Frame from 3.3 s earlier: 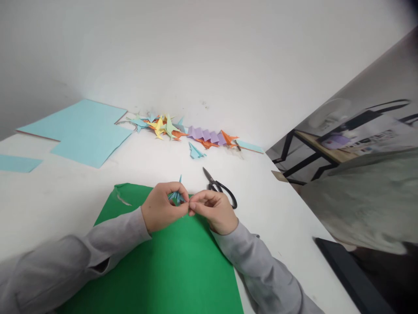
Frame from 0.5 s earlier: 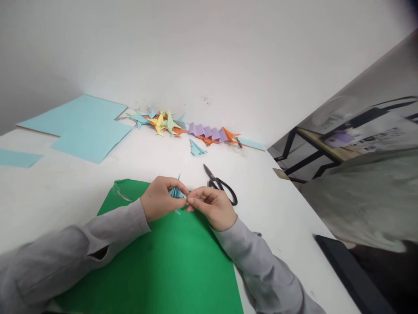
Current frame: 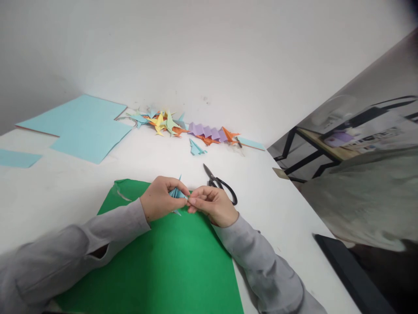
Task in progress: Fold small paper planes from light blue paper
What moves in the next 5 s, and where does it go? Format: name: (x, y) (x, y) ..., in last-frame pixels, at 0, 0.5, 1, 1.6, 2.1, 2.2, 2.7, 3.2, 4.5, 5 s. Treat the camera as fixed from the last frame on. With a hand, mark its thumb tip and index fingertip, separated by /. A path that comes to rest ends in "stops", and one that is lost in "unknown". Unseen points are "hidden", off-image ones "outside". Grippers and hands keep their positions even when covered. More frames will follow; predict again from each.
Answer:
left hand: (186, 200)/(190, 196) (186, 200)/(189, 196) (187, 200)/(190, 195) (188, 199)/(188, 194) (187, 198)/(188, 193) (188, 198)/(188, 193) (190, 195)/(189, 191) (192, 195)/(191, 187) (188, 194)/(194, 191) (188, 197)/(200, 192)
right hand: (189, 200)/(191, 199) (188, 198)/(188, 199) (189, 197)/(188, 199) (187, 198)/(187, 198) (187, 198)/(186, 197) (187, 198)/(186, 197) (189, 195)/(188, 194) (189, 195)/(189, 196) (193, 194)/(192, 200) (196, 194)/(192, 199)

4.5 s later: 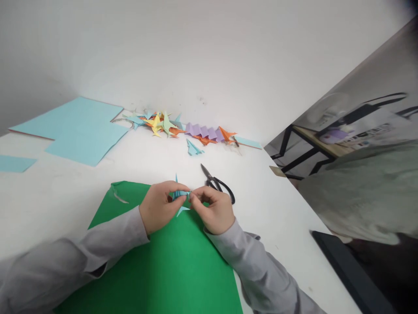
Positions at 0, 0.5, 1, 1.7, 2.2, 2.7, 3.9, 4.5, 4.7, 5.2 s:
small light blue paper plane: (178, 194) (182, 200) (183, 202) (179, 193) (179, 193) (178, 194) (177, 192) (176, 192) (176, 192) (182, 179)
left hand: (185, 196)/(191, 192) (185, 198)/(197, 193) (186, 201)/(196, 192) (183, 194)/(186, 180) (190, 197)/(191, 180) (191, 198)/(191, 182) (189, 194)/(187, 182) (189, 194)/(186, 183) (189, 193)/(187, 182) (181, 177)/(179, 165)
right hand: (190, 195)/(190, 201) (193, 195)/(189, 200) (194, 196)/(188, 197) (195, 198)/(186, 198) (192, 192)/(190, 197) (190, 196)/(189, 200) (192, 190)/(192, 197) (188, 192)/(190, 196) (190, 191)/(189, 197) (197, 184)/(196, 182)

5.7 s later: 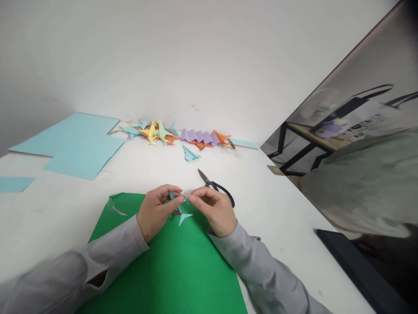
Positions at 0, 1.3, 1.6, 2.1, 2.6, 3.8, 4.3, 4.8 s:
small light blue paper plane: (176, 201) (176, 204) (176, 204) (177, 187) (187, 195) (181, 192) (182, 192) (179, 189)
left hand: (187, 197)/(183, 192) (188, 203)/(184, 194) (185, 196)/(183, 193) (178, 190)/(177, 175) (183, 192)/(185, 189) (187, 198)/(184, 202) (189, 199)/(185, 198) (184, 193)/(184, 201)
right hand: (189, 196)/(191, 198) (188, 199)/(187, 203) (189, 195)/(189, 202) (188, 207)/(192, 194) (195, 190)/(198, 193) (188, 198)/(189, 201) (188, 197)/(189, 201) (191, 194)/(190, 201)

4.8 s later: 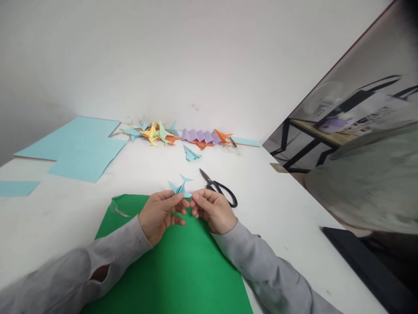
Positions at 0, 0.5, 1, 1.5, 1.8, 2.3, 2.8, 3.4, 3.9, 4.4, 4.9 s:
small light blue paper plane: (180, 189) (180, 189) (181, 188) (186, 198) (187, 198) (187, 198) (187, 201) (190, 202) (190, 197) (185, 203) (184, 203)
left hand: (186, 193)/(186, 202) (184, 193)/(190, 200) (185, 194)/(185, 202) (190, 201)/(188, 205) (191, 204)/(188, 206) (188, 202)/(186, 192) (189, 204)/(187, 201) (191, 207)/(189, 201) (188, 201)/(185, 199) (176, 201)/(181, 202) (165, 189)/(172, 190)
right hand: (193, 194)/(192, 202) (192, 194)/(190, 199) (192, 195)/(190, 200) (190, 199)/(192, 197) (189, 198)/(192, 198) (190, 199)/(192, 200) (189, 202)/(190, 203) (190, 206)/(193, 202) (192, 199)/(193, 198) (189, 204)/(189, 203) (188, 211)/(187, 203)

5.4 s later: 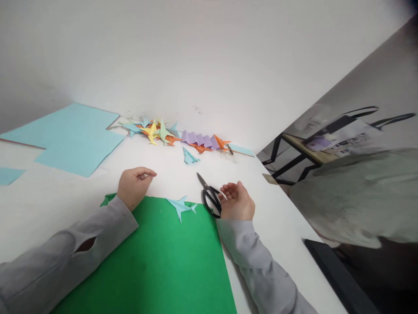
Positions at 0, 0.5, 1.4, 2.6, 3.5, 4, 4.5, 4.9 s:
small light blue paper plane: (181, 207) (180, 207) (188, 199) (187, 198) (193, 192) (200, 184) (202, 183) (199, 186)
left hand: (152, 176)/(156, 176) (150, 173)/(154, 173) (179, 213)/(183, 208) (179, 214)/(182, 215) (177, 228)/(175, 237) (126, 156)/(125, 164) (147, 165)/(143, 164) (198, 196)/(194, 190)
right hand: (239, 180)/(231, 186) (185, 208)/(184, 205) (195, 201)/(193, 203) (193, 200)/(191, 204) (200, 195)/(197, 197) (209, 191)/(205, 189) (210, 187)/(207, 188) (208, 189)/(205, 191)

